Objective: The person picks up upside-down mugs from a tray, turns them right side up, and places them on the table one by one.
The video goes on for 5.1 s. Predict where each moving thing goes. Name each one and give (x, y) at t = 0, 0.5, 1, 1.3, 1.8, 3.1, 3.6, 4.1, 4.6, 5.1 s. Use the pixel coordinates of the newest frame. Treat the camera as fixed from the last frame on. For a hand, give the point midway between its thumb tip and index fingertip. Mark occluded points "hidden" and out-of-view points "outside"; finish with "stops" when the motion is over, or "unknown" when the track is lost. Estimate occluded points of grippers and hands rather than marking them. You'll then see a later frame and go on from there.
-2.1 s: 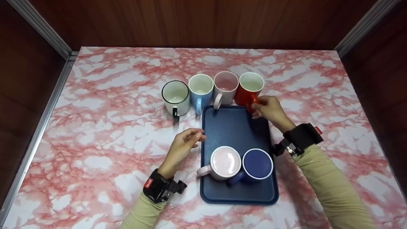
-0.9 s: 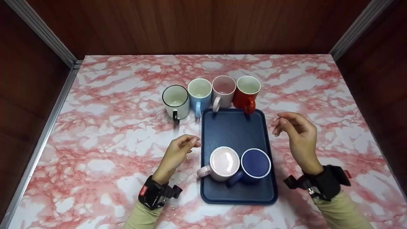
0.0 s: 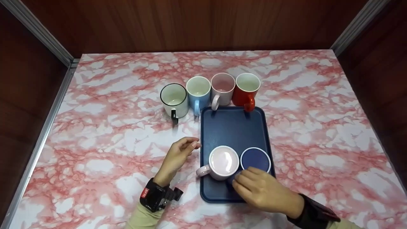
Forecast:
dark blue mug: (254, 164) (254, 164) (254, 164) (255, 165) (256, 165) (262, 160) (258, 163) (256, 168) (259, 166) (263, 157)
left hand: (201, 140) (202, 142) (202, 143) (204, 144) (205, 146) (205, 145) (205, 147) (205, 147) (205, 146) (203, 143)
right hand: (238, 181) (237, 186) (233, 183) (233, 183) (238, 180) (258, 179) (262, 178) (263, 177) (272, 168) (282, 158)

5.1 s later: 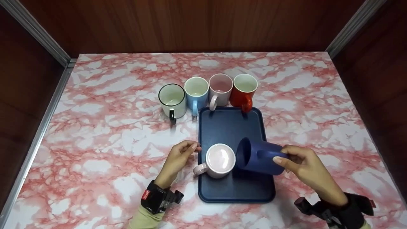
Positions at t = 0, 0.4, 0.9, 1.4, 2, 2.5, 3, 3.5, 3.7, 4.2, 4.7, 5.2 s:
dark blue mug: (260, 156) (260, 145) (248, 129) (235, 122) (230, 121) (233, 121) (238, 119) (244, 113) (250, 109) (271, 101) (274, 97) (271, 94)
left hand: (201, 143) (200, 139) (213, 138) (234, 133) (238, 130) (239, 130) (245, 130) (252, 126) (257, 122) (277, 113) (281, 107) (280, 104)
right hand: (279, 158) (282, 149) (271, 139) (252, 140) (237, 147) (237, 149) (259, 148) (278, 142) (286, 141) (306, 140) (304, 141) (299, 139)

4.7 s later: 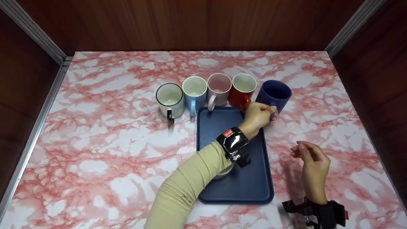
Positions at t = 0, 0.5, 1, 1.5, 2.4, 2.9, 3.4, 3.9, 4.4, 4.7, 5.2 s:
dark blue mug: (273, 97) (270, 94) (269, 92) stops
left hand: (280, 108) (279, 105) (279, 102) (277, 100) (272, 104) (285, 105) (268, 124) (222, 143) (207, 166) (204, 170) (200, 172)
right hand: (303, 142) (297, 140) (297, 140) (296, 142) (294, 141) (290, 141) (287, 140) (280, 142) stops

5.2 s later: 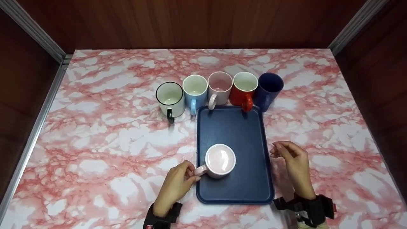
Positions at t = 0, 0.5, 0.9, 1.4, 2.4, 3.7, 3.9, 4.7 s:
light pink mug: (220, 161) (221, 160) (223, 159) (223, 159) (224, 161) (228, 149) (233, 147) (243, 143)
left hand: (201, 173) (208, 168) (212, 167) (213, 168) (215, 170) (222, 158) (226, 157) (237, 157)
right hand: (279, 142) (279, 141) (277, 142) (275, 143) (274, 146) (233, 173) (229, 171) (243, 163)

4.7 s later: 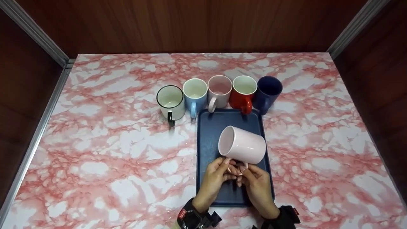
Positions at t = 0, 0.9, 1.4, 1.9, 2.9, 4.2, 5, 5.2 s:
light pink mug: (242, 145) (240, 144) (238, 144) (235, 146) (235, 147) (249, 142) (266, 131) (272, 126)
left hand: (236, 159) (237, 162) (236, 163) (234, 167) (232, 168) (228, 157) (204, 146) (200, 144)
right hand: (243, 165) (250, 163) (249, 163) (248, 164) (247, 163) (261, 157) (277, 149) (283, 145)

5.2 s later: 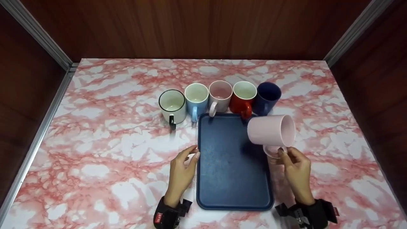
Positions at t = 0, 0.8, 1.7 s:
light pink mug: (272, 130) (295, 118) (291, 105)
left hand: (201, 147) (189, 143) (188, 145)
right hand: (282, 149) (304, 130) (299, 115)

